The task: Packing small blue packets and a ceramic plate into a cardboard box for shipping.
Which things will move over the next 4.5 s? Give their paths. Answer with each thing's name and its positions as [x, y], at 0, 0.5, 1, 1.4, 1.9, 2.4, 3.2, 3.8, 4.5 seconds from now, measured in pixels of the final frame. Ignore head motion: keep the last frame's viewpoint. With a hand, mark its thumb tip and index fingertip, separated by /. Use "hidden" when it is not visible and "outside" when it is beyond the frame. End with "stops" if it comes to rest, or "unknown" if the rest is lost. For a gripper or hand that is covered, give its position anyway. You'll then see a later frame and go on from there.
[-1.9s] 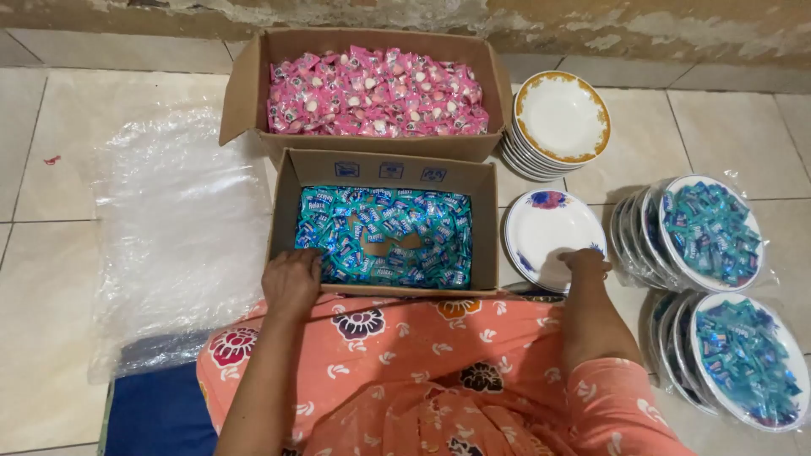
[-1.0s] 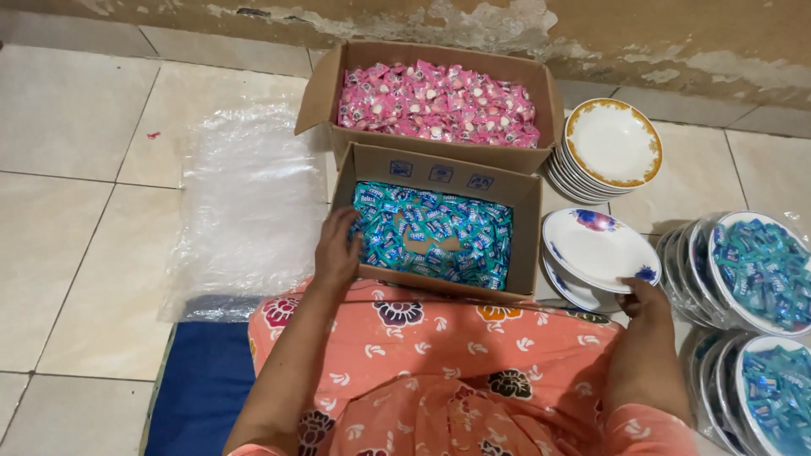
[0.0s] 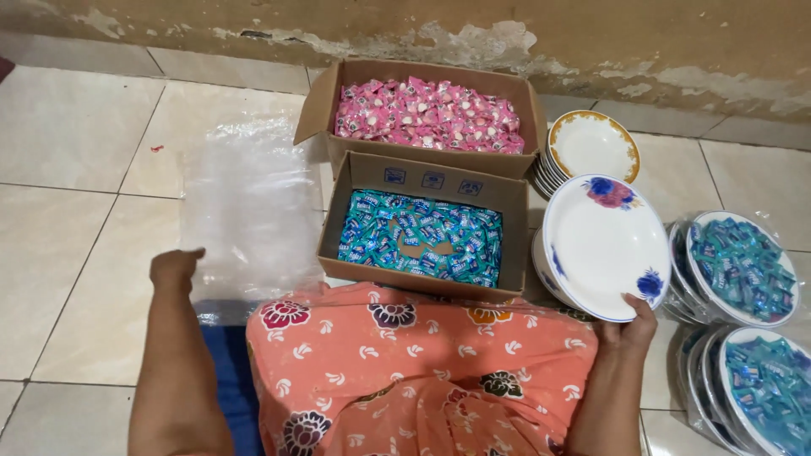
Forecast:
white plate with blue and pink flowers: [606, 248] [524, 264] [470, 288] [465, 307] [457, 336] [461, 294] [467, 253] [454, 271] [440, 270]
clear plastic bag: [251, 213] [303, 95] [439, 155] [449, 181] [448, 190] [434, 191] [407, 194] [443, 224] [440, 242]
left hand: [201, 274]/[196, 267] [290, 106]/[306, 120] [393, 191]/[399, 199] [407, 205]/[400, 202] [408, 212]/[402, 222] [404, 235]/[403, 234] [438, 292]/[416, 268] [409, 283]/[404, 275] [398, 283]/[400, 299]
right hand: [624, 295]/[629, 270] [561, 299]/[559, 274] [523, 306]/[525, 282] [520, 317]/[519, 292] [514, 326]/[503, 300] [513, 306]/[510, 287] [507, 287]/[516, 272] [511, 289]/[528, 256] [507, 283]/[506, 282]

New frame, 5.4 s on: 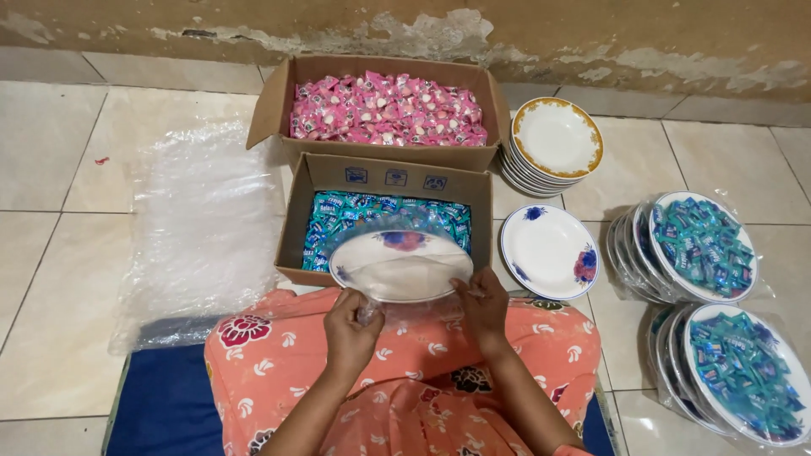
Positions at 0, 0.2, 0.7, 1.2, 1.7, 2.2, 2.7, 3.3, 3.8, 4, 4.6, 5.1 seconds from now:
white plate with blue and pink flowers: [400, 266] [402, 269] [397, 280] [395, 284] [394, 290] [390, 285] [400, 271] [402, 272] [404, 273] [403, 277] [403, 258] [405, 266]
clear plastic bag: [400, 256] [402, 272] [397, 265] [395, 272] [394, 288] [387, 282] [401, 284] stops
left hand: [377, 313]/[365, 317] [353, 311]/[327, 292] [349, 312]/[331, 286] [355, 324]/[333, 300] [323, 295]/[344, 296] [334, 286]/[334, 288] [386, 355]/[351, 283] [398, 341]/[368, 318] [356, 290]/[365, 288] [359, 291]/[362, 297] [391, 285]/[360, 281] [375, 290]/[371, 275]
right hand: [454, 277]/[475, 288] [453, 297]/[478, 299] [439, 336]/[461, 304] [441, 336]/[446, 291] [464, 315]/[447, 304] [463, 316]/[469, 281] [460, 316]/[463, 314] [439, 318]/[465, 304] [445, 320]/[462, 289] [441, 331]/[448, 333] [432, 301]/[440, 294] [449, 305]/[447, 301]

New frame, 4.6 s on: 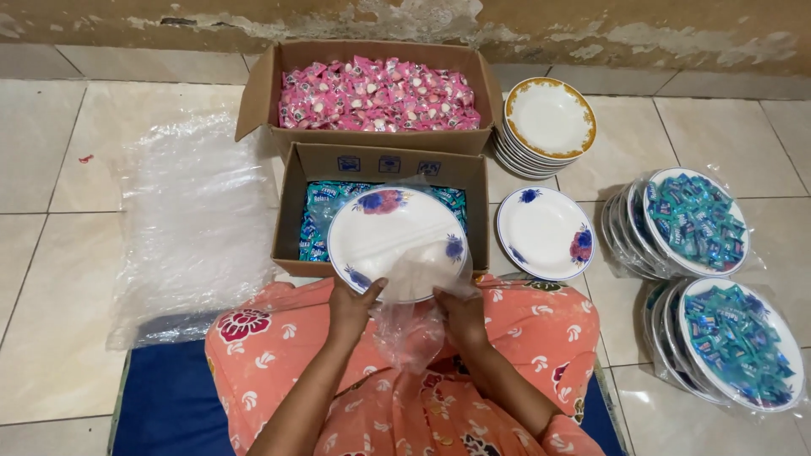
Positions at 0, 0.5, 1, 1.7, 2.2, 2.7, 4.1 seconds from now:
clear plastic bag: [405, 270] [401, 272] [408, 267] [402, 254] [402, 251] [405, 246] [396, 246]
left hand: [387, 272]/[356, 270] [372, 278]/[367, 263] [369, 340]/[358, 297] [351, 298]/[352, 292] [348, 260]/[352, 261] [343, 252]/[348, 249] [351, 255]/[354, 253]
right hand: [429, 286]/[437, 279] [446, 290]/[444, 286] [501, 283]/[497, 293] [481, 278]/[476, 270] [475, 263]/[469, 256] [480, 254]/[480, 241] [469, 242]/[471, 236]

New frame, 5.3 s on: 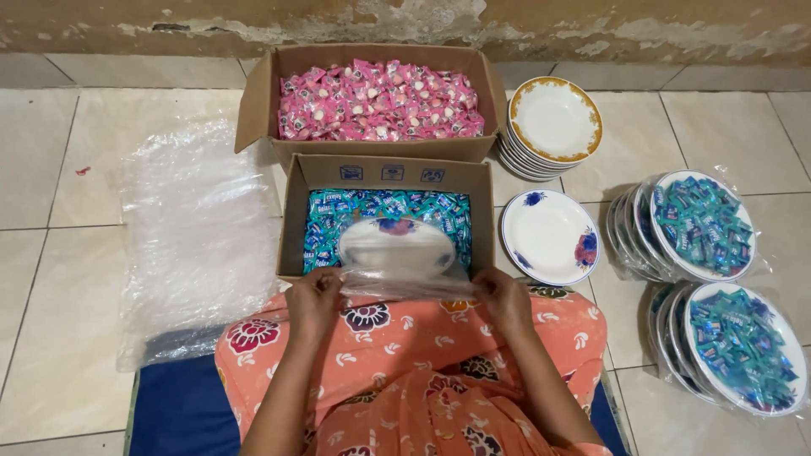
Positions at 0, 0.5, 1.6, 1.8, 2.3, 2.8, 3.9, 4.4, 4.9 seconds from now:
left hand: [341, 283]/[346, 275] [343, 267]/[346, 263] [337, 283]/[340, 271] [338, 270]/[336, 258] [350, 266]/[350, 271] [329, 249]/[331, 255] [340, 244]/[334, 233] [340, 251]/[342, 249] [340, 241]/[342, 250]
right hand: [474, 290]/[474, 279] [462, 274]/[461, 267] [462, 272]/[463, 262] [466, 286]/[465, 280] [470, 241]/[469, 243] [453, 244]/[452, 237] [462, 232]/[459, 221] [455, 241]/[448, 235] [469, 240]/[462, 239]

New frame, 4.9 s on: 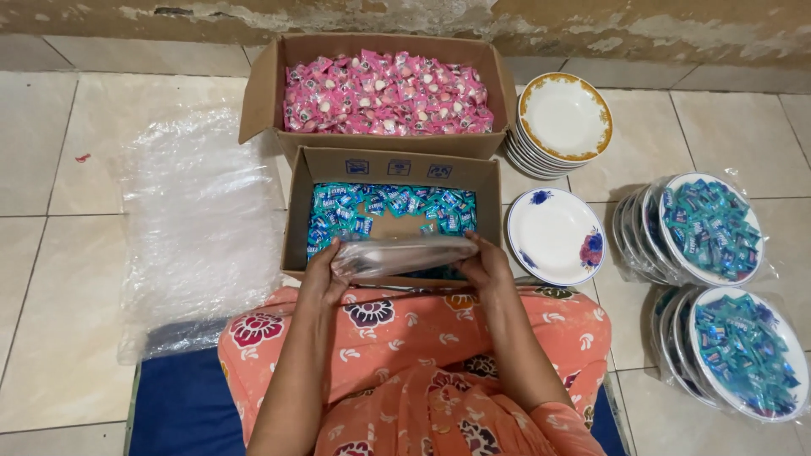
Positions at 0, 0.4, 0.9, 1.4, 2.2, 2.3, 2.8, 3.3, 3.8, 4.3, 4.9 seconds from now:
white plate with blue and pink flowers: [404, 256] [398, 249] [401, 247] [400, 244] [398, 242] [397, 242] [394, 243] [395, 243] [403, 244] [412, 160] [389, 110]
clear plastic bag: [404, 256] [398, 249] [401, 248] [400, 240] [397, 240] [397, 241] [395, 242] [396, 244] [403, 245] [412, 167] [389, 117]
left hand: [343, 236]/[344, 244] [342, 244]/[342, 246] [345, 243]/[348, 240] [355, 241]/[352, 232] [362, 261]/[363, 228] [366, 258]/[374, 240] [387, 263]/[364, 239] [360, 233]/[360, 232] [332, 221]/[342, 233] [328, 154]/[332, 149] [371, 122]/[333, 99]
right hand: [473, 236]/[465, 235] [458, 234]/[458, 232] [463, 235]/[459, 238] [449, 246]/[456, 237] [446, 251]/[428, 244] [456, 249]/[446, 234] [432, 252]/[451, 225] [437, 232]/[450, 224] [453, 233]/[455, 236] [474, 161]/[477, 152] [447, 112]/[448, 105]

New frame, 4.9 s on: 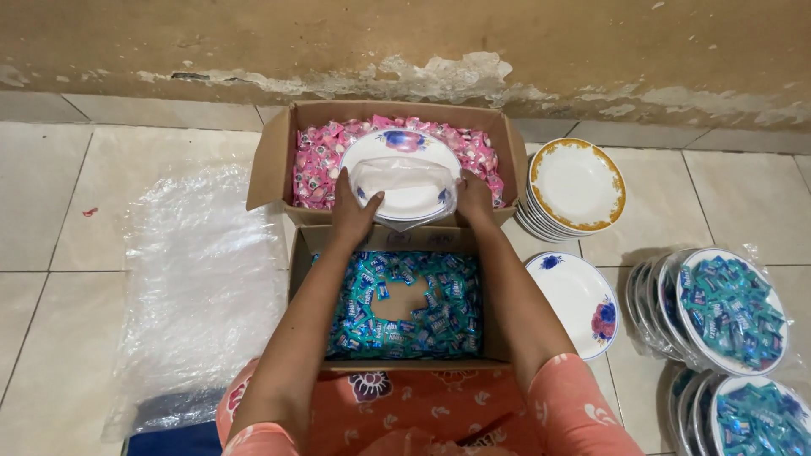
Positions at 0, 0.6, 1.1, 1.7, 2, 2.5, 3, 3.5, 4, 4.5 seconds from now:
few small blue packets: hidden hidden hidden hidden hidden hidden [453, 298] [439, 281] [395, 188] [402, 166]
left hand: [382, 194]/[345, 169] [413, 246]/[404, 211] [305, 294]/[295, 262] [362, 338]/[363, 329] [363, 331]/[377, 331] [354, 317]/[363, 306] [353, 307]/[359, 308] [367, 312]/[371, 298] [362, 312]/[368, 299] [365, 301]/[367, 287]
right hand: [458, 179]/[460, 171] [420, 198]/[425, 157] [499, 284]/[497, 243] [431, 348]/[425, 330] [413, 347]/[402, 343] [439, 308]/[435, 306] [447, 294]/[453, 297] [430, 277]/[433, 277] [409, 203]/[407, 179] [424, 345]/[414, 327]

